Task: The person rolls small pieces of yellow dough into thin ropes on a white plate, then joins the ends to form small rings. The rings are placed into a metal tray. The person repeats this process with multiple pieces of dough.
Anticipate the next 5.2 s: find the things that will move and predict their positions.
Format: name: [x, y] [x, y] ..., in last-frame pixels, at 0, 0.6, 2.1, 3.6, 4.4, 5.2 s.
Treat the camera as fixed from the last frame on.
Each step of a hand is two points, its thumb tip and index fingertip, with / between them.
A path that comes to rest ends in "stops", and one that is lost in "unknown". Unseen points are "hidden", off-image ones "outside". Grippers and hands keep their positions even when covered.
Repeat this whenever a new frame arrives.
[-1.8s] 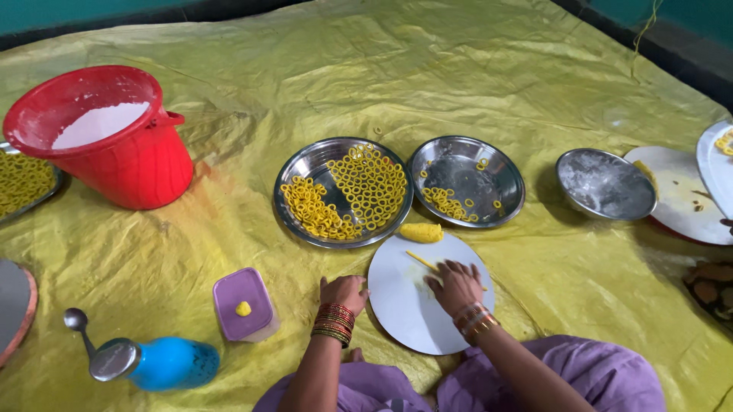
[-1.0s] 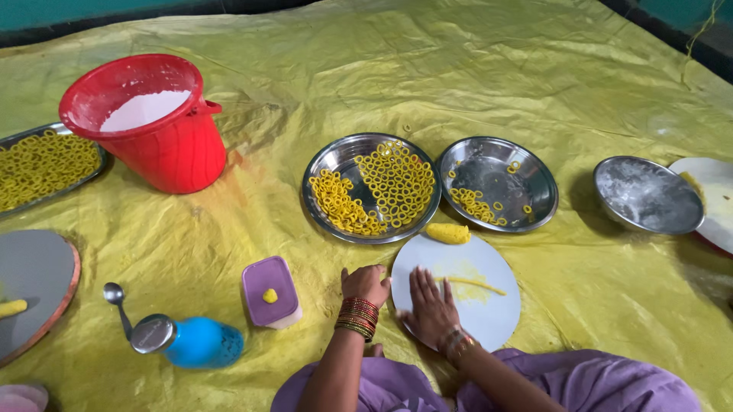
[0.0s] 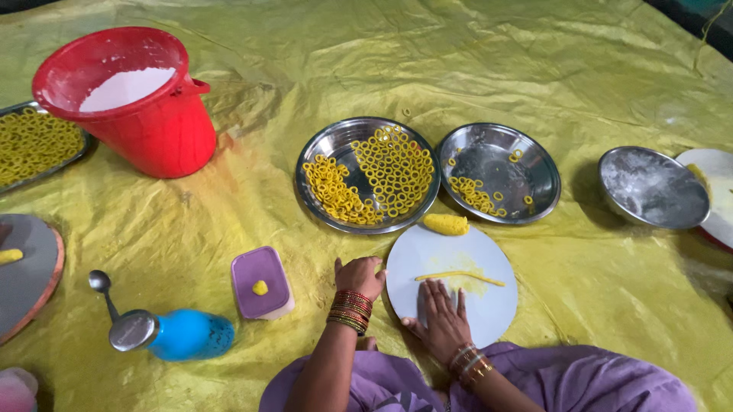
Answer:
thin yellow dough rope: [459, 274] [462, 277] [458, 273] [461, 266] [466, 291] [468, 270]
right hand: [404, 321]/[428, 283] [398, 321]/[423, 278] [403, 295]/[432, 259] [388, 283]/[415, 246] [399, 325]/[424, 283] [406, 274]/[437, 242]

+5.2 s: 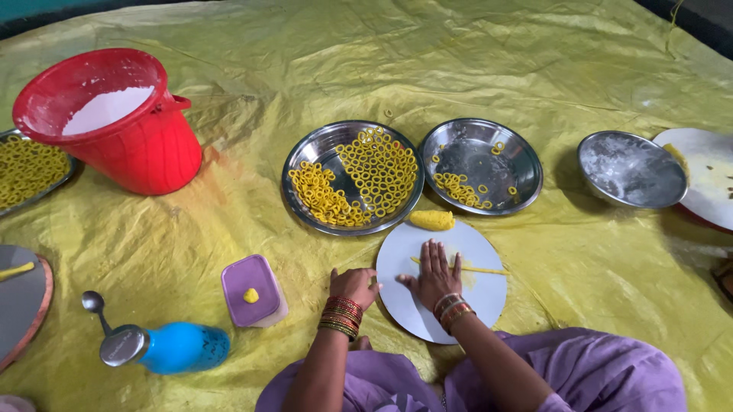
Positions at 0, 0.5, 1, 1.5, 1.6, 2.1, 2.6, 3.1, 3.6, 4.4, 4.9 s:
thin yellow dough rope: [459, 268] [463, 280] [460, 290] [466, 289] [465, 291] [466, 291] [471, 276] [472, 275] [476, 266] [419, 276] [427, 276]
left hand: [381, 285]/[375, 273] [381, 284]/[374, 272] [378, 284]/[372, 271] [377, 282]/[371, 269] [379, 283]/[371, 269] [376, 285]/[368, 270] [379, 285]/[372, 270] [382, 282]/[374, 268] [380, 282]/[372, 270] [377, 282]/[370, 269] [396, 303]/[382, 291]
right hand: [398, 276]/[428, 242] [408, 299]/[436, 263] [414, 333]/[441, 285] [421, 317]/[452, 280] [422, 322]/[451, 284] [427, 318]/[457, 281] [429, 272]/[446, 246] [434, 268]/[437, 256] [476, 250]/[476, 246] [436, 270]/[432, 250] [460, 287]/[458, 269]

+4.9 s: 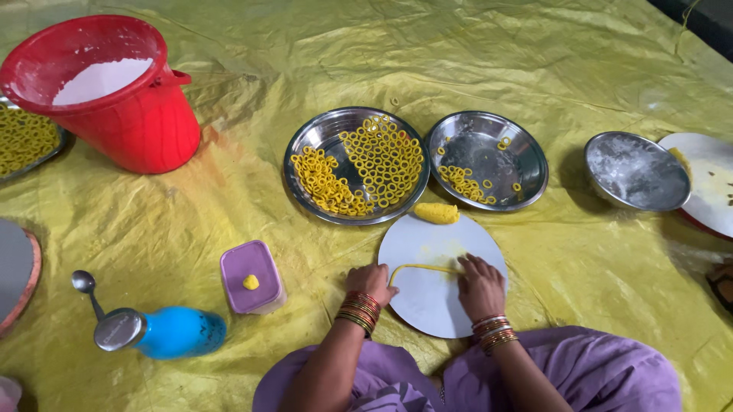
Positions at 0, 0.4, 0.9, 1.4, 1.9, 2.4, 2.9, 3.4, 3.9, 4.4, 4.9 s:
thin yellow dough rope: [428, 267] [431, 269] [436, 283] [436, 274] [436, 272] [437, 271] [441, 276] [444, 279] [445, 274] [441, 288] [440, 287]
left hand: [397, 292]/[383, 280] [385, 279]/[386, 277] [419, 271]/[422, 269] [408, 262]/[408, 253] [422, 262]/[420, 252] [427, 266]/[423, 256] [437, 269]/[434, 255] [440, 276]/[445, 263] [423, 277]/[422, 266] [414, 268]/[407, 259] [424, 274]/[417, 259]
right hand: [461, 278]/[459, 260] [459, 283]/[455, 264] [429, 299]/[428, 277] [433, 281]/[428, 273] [440, 277]/[430, 270] [438, 275]/[433, 272] [443, 275]/[437, 276] [446, 272]/[440, 277] [452, 268]/[439, 270] [433, 290]/[430, 287] [444, 270]/[432, 264]

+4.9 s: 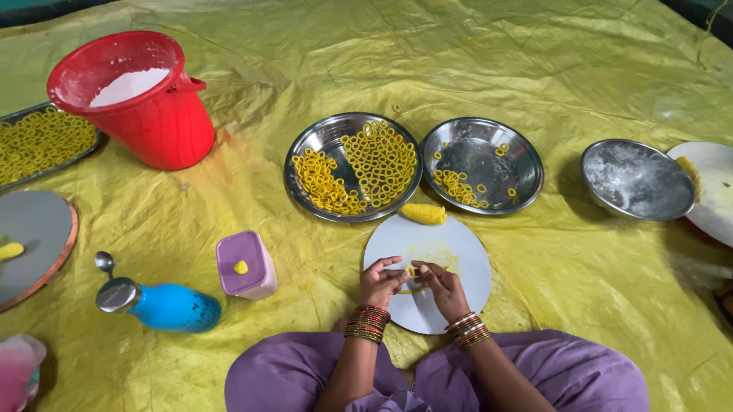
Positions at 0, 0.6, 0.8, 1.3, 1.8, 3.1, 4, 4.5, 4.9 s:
thin yellow dough rope: [420, 288] [420, 288] [420, 288] [420, 288] [434, 281] [424, 248] [419, 256] [419, 259] [413, 275]
small yellow dough ring: [410, 271] [416, 273] [417, 274] [475, 177] hidden hidden hidden hidden hidden
left hand: [407, 274]/[402, 260] [409, 274]/[406, 261] [407, 275]/[404, 260] [382, 259]/[385, 250] [364, 238]/[364, 230] [383, 262]/[384, 250] [399, 273]/[397, 267] [393, 268]/[396, 266] [379, 265]/[383, 258]
right hand: [425, 271]/[415, 265] [424, 273]/[417, 270] [425, 274]/[419, 271] [451, 244]/[451, 225] [468, 283]/[471, 268] [391, 272]/[407, 236] [457, 264]/[444, 240] [450, 257]/[447, 252] [433, 281]/[439, 254]

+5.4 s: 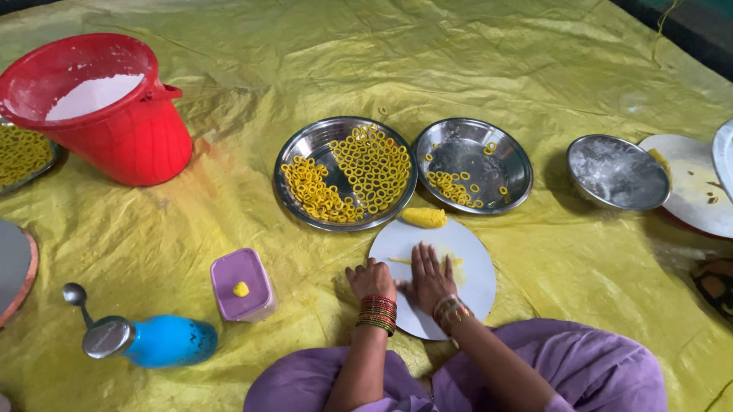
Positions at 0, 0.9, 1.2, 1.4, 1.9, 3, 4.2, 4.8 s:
thin yellow dough rope: [424, 262] [428, 274] [429, 268] [430, 283] [432, 278] [440, 270] [444, 276] [439, 268]
left hand: [387, 279]/[382, 277] [383, 277]/[382, 274] [381, 279]/[380, 274] [382, 279]/[381, 277] [381, 280]/[381, 275] [381, 279]/[380, 270] [384, 280]/[377, 262] [403, 277]/[406, 272]
right hand: [398, 282]/[417, 244] [403, 307]/[426, 264] [404, 287]/[433, 252] [410, 322]/[434, 280] [413, 311]/[444, 272] [425, 291]/[456, 258] [431, 299]/[467, 268] [462, 273]/[483, 248]

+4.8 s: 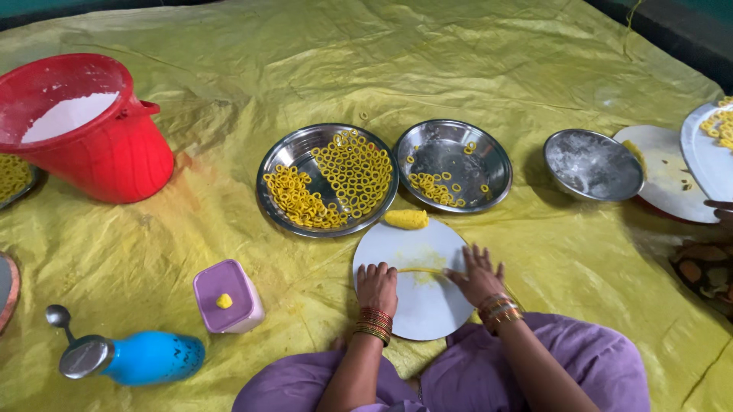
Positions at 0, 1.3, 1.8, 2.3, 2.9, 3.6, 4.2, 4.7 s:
thin yellow dough rope: [424, 269] [427, 278] [429, 280] [409, 280] [406, 270] [407, 278] stops
left hand: [388, 280]/[391, 275] [388, 279]/[393, 273] [387, 279]/[395, 276] [359, 271]/[361, 271] [363, 272]/[365, 265] [366, 273]/[367, 265] stops
right hand: [446, 273]/[466, 248] [461, 282]/[458, 276] [470, 285]/[467, 278] [426, 293]/[427, 266] [396, 302]/[423, 265] [406, 312]/[435, 274] [415, 316]/[443, 278] [415, 314]/[446, 276]

